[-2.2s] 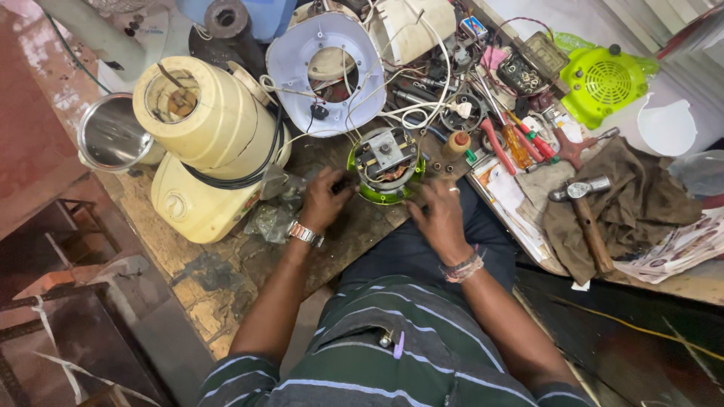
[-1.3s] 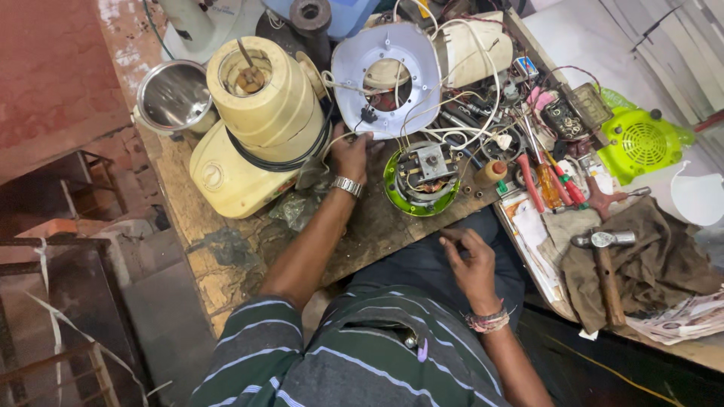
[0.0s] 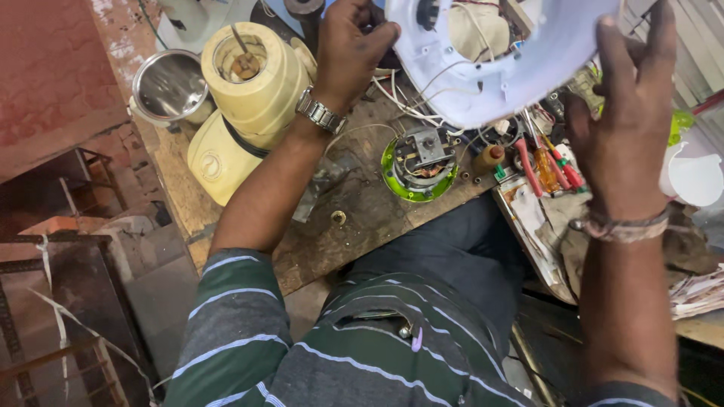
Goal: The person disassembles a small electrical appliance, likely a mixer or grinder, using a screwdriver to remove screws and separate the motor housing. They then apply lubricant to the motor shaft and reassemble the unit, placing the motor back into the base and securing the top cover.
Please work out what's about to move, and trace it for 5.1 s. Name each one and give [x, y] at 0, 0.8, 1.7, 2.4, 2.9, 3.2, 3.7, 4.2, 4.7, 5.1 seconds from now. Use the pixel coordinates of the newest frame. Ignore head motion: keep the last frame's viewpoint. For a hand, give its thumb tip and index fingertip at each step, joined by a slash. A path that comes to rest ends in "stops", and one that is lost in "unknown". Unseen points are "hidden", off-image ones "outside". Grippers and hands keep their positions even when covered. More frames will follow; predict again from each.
pale lavender plastic mixer housing: [498, 47] [608, 8] [537, 32] [503, 65] stops
left hand: [397, 23]/[383, 30] [359, 145]/[351, 128] [418, 91]/[416, 78] [384, 183]/[380, 177] [407, 212]/[412, 210] [378, 185]/[379, 179] [383, 136]/[385, 128] [407, 131]/[423, 121] [405, 133]/[410, 129] [407, 126]/[412, 125]
right hand: [589, 100]/[608, 43] [626, 77]/[649, 58] [557, 111]/[571, 99] [531, 123]/[553, 92] [421, 220]/[419, 205] [461, 180]/[465, 173] [453, 162]/[457, 154] [451, 160]/[456, 149] stops

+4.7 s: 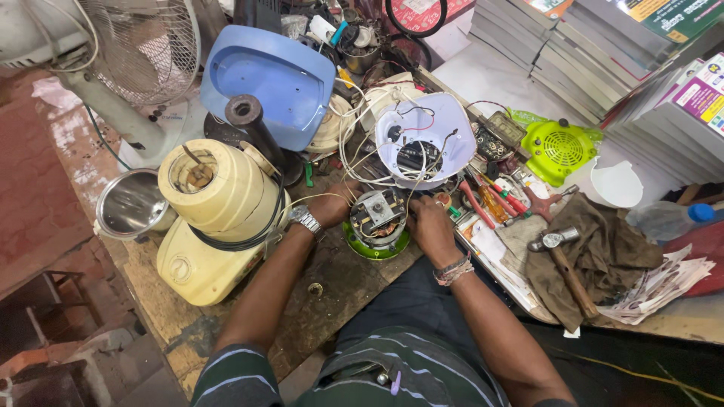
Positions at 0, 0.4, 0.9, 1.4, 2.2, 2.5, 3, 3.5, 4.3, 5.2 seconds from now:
pale lavender plastic mixer housing: [424, 140] [424, 140] [424, 140] [424, 140] [424, 140] [424, 140] [424, 143] [506, 67] [385, 140] [383, 202]
left hand: [362, 203]/[365, 198] [362, 196]/[366, 194] [369, 190]/[368, 185] [367, 191]/[370, 187] [366, 201]/[375, 190] [348, 213]/[347, 200] [374, 242]/[325, 177] [411, 171]/[398, 145] [405, 158]/[404, 149] [299, 207]/[318, 200]
right hand: [409, 218]/[408, 205] [410, 217]/[408, 206] [409, 214]/[406, 207] [408, 213]/[407, 206] [408, 215]/[407, 208] [456, 198]/[462, 187] [462, 169]/[461, 158] [545, 98]/[549, 87] [492, 172]/[483, 157] [460, 219]/[447, 204]

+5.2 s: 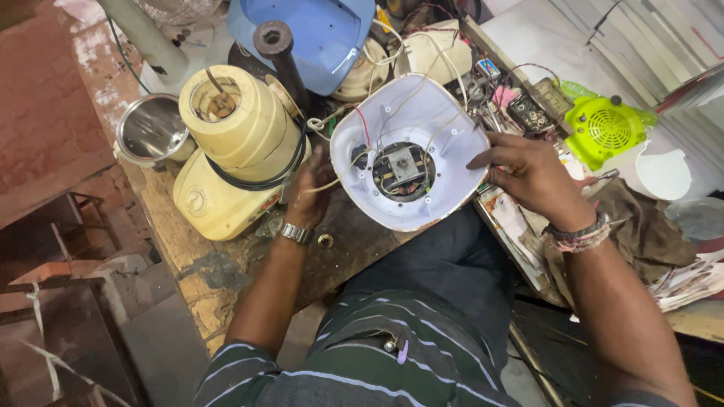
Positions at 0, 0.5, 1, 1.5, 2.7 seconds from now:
pale lavender plastic mixer housing: [407, 153] [399, 172] [404, 166] stops
left hand: [319, 149]/[339, 146] [338, 163]/[346, 150] [332, 177]/[341, 163] [335, 188]/[345, 166] [337, 188]/[353, 171]
right hand: [486, 180]/[475, 163] [470, 192]/[461, 175] [474, 176]/[474, 152] [460, 196]/[465, 169] [461, 197]/[450, 182]

